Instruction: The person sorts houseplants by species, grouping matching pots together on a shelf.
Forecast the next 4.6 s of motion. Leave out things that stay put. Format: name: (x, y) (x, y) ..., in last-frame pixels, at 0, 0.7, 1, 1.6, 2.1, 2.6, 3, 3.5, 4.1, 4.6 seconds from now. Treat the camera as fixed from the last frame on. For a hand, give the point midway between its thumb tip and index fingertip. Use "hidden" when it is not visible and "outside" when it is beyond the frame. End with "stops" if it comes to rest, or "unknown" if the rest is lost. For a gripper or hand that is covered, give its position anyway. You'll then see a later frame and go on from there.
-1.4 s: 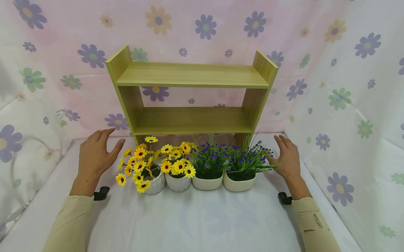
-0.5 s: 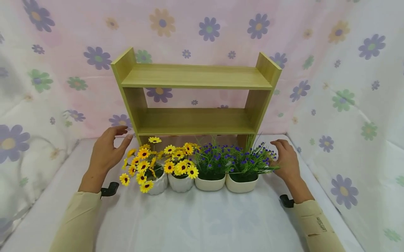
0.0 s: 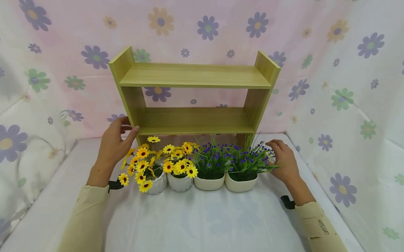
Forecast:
purple-flowered plant in cream oval pot: (242, 173) (242, 173) (242, 173) (242, 173) (246, 168) (253, 155) (259, 143) (262, 117) (263, 75) (258, 56)
right hand: (261, 151) (255, 160) (253, 168) (245, 173) (248, 171) (255, 160) (261, 148) (266, 121) (270, 82) (263, 64)

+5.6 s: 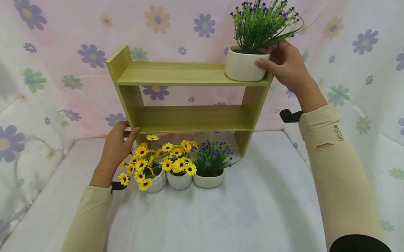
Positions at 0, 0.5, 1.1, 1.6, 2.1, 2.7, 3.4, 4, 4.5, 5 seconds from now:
purple-flowered plant in cream oval pot: (210, 169) (210, 169) (210, 169) (210, 169) (210, 169) (210, 169) (210, 169) (209, 168) (215, 160) (219, 149)
right hand: (257, 59) (259, 54) (267, 72) (263, 102) (245, 132) (229, 157) (213, 167) (213, 169) (216, 159) (221, 153)

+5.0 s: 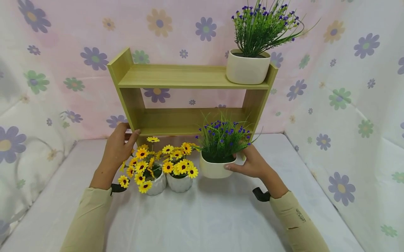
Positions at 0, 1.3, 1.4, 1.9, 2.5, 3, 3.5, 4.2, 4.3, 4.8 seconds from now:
purple-flowered plant in cream oval pot: (219, 152) (212, 93) (211, 87) (202, 58) (194, 51) (193, 47) stops
right hand: (221, 156) (225, 103) (225, 98) (216, 75) (202, 64) (197, 56) (199, 54) (205, 94) (205, 102) (205, 132)

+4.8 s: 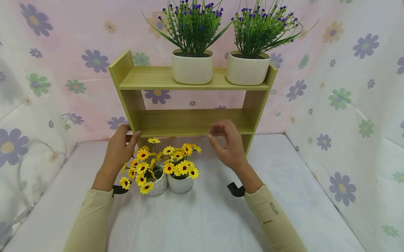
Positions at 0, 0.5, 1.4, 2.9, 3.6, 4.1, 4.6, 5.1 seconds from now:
yellow daisies in white ribbed pot: (181, 174) (181, 174) (180, 174) (190, 155) (211, 135) (224, 123) (232, 118) (234, 116)
right hand: (205, 133) (197, 164) (181, 176) (189, 158) (212, 138) (224, 127) (231, 120) (233, 119)

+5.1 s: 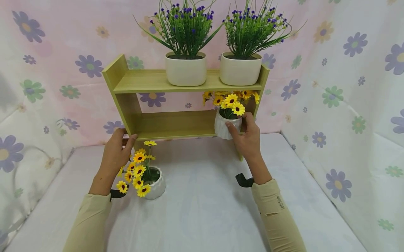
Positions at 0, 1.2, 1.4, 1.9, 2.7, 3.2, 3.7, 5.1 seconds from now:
yellow daisies in white ribbed pot: (148, 178) (148, 178) (148, 178) (148, 178) (148, 178) (149, 179) (158, 166) (184, 124)
right hand: (227, 119) (212, 132) (192, 141) (161, 170) (151, 185) (153, 184) (164, 171) (189, 130)

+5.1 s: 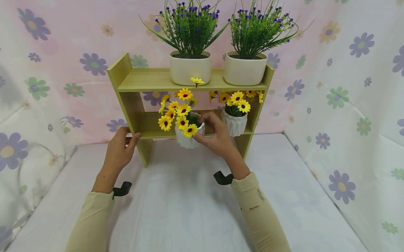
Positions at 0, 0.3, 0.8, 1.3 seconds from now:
yellow daisies in white ribbed pot: (187, 124) (188, 120) (189, 116) (189, 114)
right hand: (193, 129) (192, 124) (192, 118) (192, 116)

